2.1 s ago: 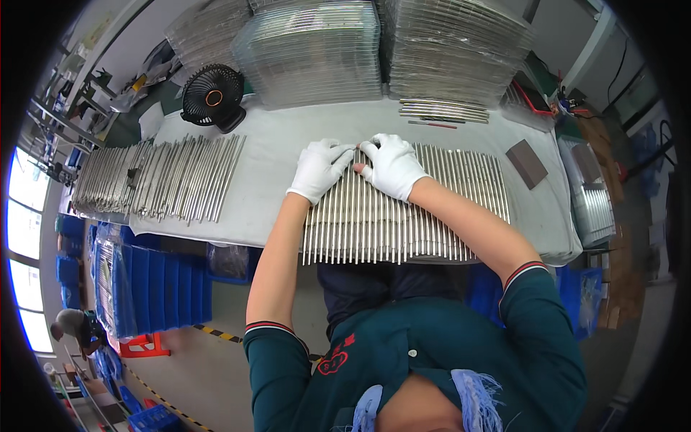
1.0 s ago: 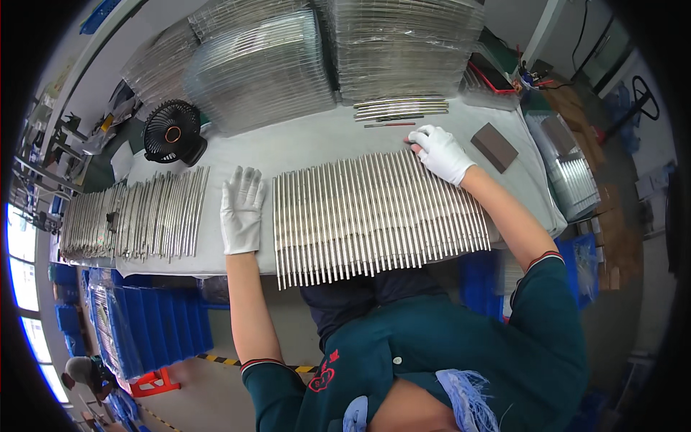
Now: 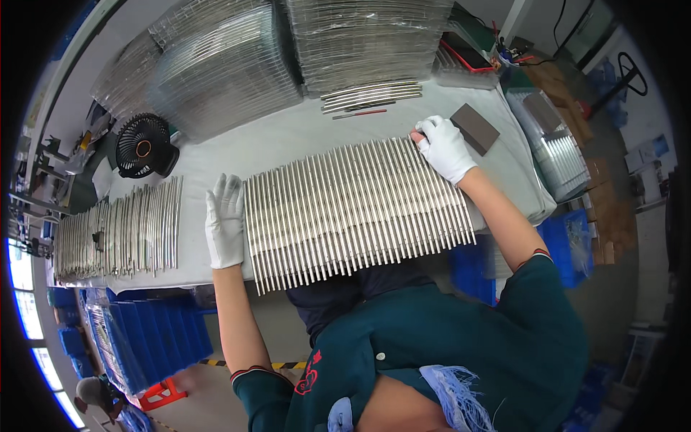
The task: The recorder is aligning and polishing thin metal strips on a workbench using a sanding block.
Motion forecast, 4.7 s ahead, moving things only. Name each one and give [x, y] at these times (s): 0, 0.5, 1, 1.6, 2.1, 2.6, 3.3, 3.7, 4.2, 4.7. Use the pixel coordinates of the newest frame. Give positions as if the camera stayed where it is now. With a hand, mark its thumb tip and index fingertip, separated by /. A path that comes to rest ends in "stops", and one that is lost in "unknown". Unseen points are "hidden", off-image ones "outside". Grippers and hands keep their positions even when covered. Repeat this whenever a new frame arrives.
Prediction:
brown sanding block: [475, 129] [475, 129] [475, 129] [475, 129] [476, 127] [507, 63] [489, 79] [477, 82] [463, 107] [463, 107]
left hand: [204, 195]/[225, 176] [267, 220]/[259, 197] [318, 290]/[277, 234] [346, 284]/[313, 226] [315, 291]/[269, 241] [322, 286]/[280, 231] [323, 285]/[274, 232] [319, 284]/[271, 232] [322, 284]/[271, 232] [311, 281]/[260, 236]
right hand: [414, 136]/[418, 133] [419, 137]/[417, 133] [382, 256]/[372, 190] [348, 282]/[331, 231] [478, 145]/[491, 113] [500, 73]/[520, 54] [484, 84]/[501, 73] [466, 97]/[491, 74] [448, 231]/[444, 159] [433, 277]/[425, 211]

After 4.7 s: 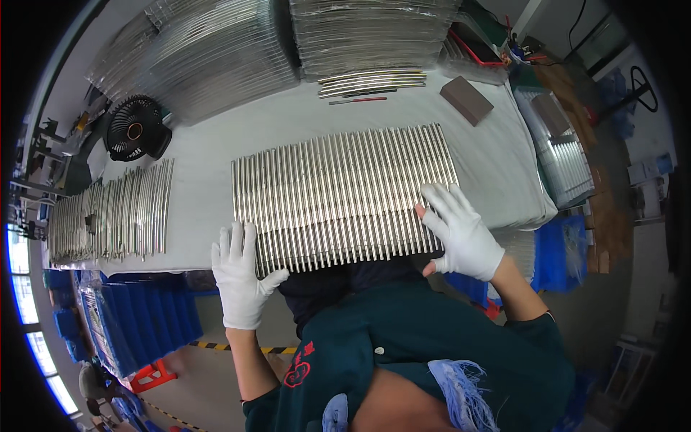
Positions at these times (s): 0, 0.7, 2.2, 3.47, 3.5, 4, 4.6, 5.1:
row of shiny metal rods: [348, 198] [338, 200] [341, 200] [356, 196] [357, 196] [354, 196] [361, 195] [367, 195]
brown sanding block: [466, 100] [466, 100] [509, 79] [465, 99] stops
left hand: [295, 273]/[245, 224] [298, 283]/[248, 228] [333, 279]/[301, 213] [338, 273]/[305, 213] [339, 272]/[306, 213] [340, 274]/[307, 212] [309, 228]/[285, 186] [322, 265]/[298, 199]
right hand: [421, 276]/[417, 206] [400, 199]/[407, 126] [504, 84]/[530, 81] [413, 232]/[395, 180] [401, 241]/[378, 189] [388, 243]/[363, 197] [349, 244]/[322, 207] [460, 112]/[477, 83]

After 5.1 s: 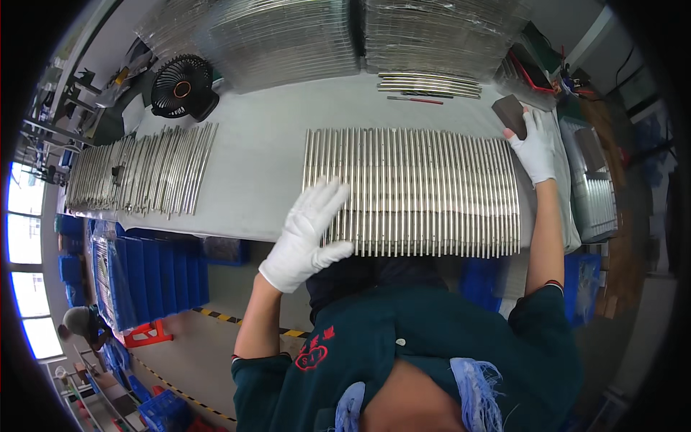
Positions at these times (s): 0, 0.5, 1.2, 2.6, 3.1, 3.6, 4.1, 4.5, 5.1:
row of shiny metal rods: [412, 192] [411, 193] [401, 191] [421, 188] [405, 189] [395, 193] [394, 196] [400, 194] [386, 194]
brown sanding block: [512, 116] [538, 103] [569, 116] [563, 112] [521, 115] [527, 124] stops
left hand: [358, 252]/[343, 185] [332, 220]/[306, 178] [339, 220]/[321, 172] [456, 230]/[472, 195] [499, 258]/[513, 222] [309, 178]/[291, 139] [306, 182]/[295, 149] [314, 180]/[298, 149] [323, 179]/[306, 146]
right hand: [504, 130]/[525, 105] [527, 118]/[547, 104] [572, 128]/[571, 124] [573, 127]/[557, 113] [513, 127]/[536, 112] [472, 133]/[491, 90] [435, 180]/[427, 138] [427, 180]/[412, 131] [407, 193]/[388, 148]

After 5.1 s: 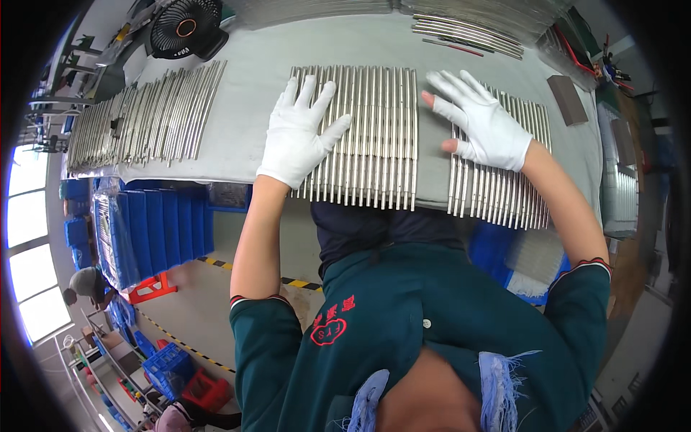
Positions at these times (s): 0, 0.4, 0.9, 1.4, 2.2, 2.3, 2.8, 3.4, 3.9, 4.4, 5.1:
row of shiny metal rods: [416, 144] [416, 143] [431, 140] [440, 145] [435, 143] [431, 144] [426, 145] [424, 144] [420, 144] [425, 146] [416, 143]
left hand: [345, 121]/[327, 84] [348, 122]/[331, 85] [427, 207]/[412, 140] [381, 215]/[359, 140] [382, 77]/[377, 61] [382, 90]/[374, 64] [390, 229]/[405, 174] [386, 233]/[406, 191] [343, 219]/[347, 172] [361, 222]/[363, 164] [439, 238]/[473, 200]
right hand: [440, 146]/[422, 94] [374, 153]/[356, 105] [432, 214]/[422, 155] [423, 230]/[416, 174] [392, 86]/[397, 65] [387, 87]/[391, 65] [342, 105]/[321, 79] [344, 110]/[324, 79] [329, 94]/[307, 50] [432, 114]/[418, 66] [364, 104]/[347, 64]

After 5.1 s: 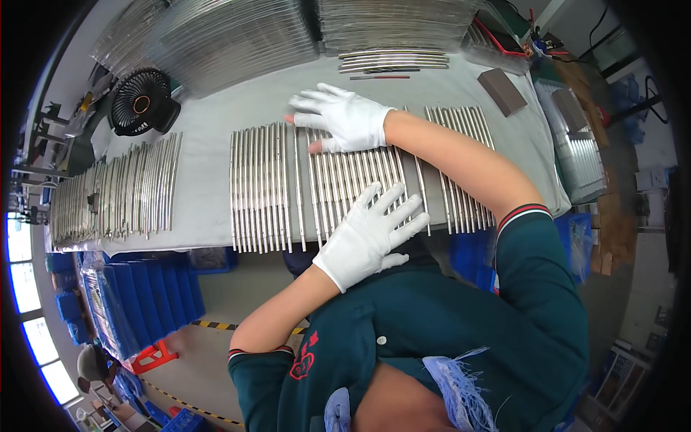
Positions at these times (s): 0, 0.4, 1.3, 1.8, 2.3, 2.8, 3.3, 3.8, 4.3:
row of shiny metal rods: [362, 178] [370, 176] [364, 179] [358, 178] [352, 178] [359, 177] [381, 173] [379, 168] [376, 177]
left hand: [404, 259]/[426, 216] [393, 259]/[409, 211] [456, 259]/[488, 225] [453, 258]/[484, 226] [361, 207]/[343, 151] [266, 174]/[232, 162] [298, 163]/[265, 148] [311, 120]/[305, 108] [304, 154]/[301, 131]
right hand: [308, 152]/[287, 117] [413, 113]/[398, 71] [405, 118]/[388, 85] [389, 116]/[374, 82] [348, 163]/[324, 124] [420, 180]/[397, 146] [340, 167]/[329, 127] [314, 126]/[325, 107] [321, 157]/[326, 128]

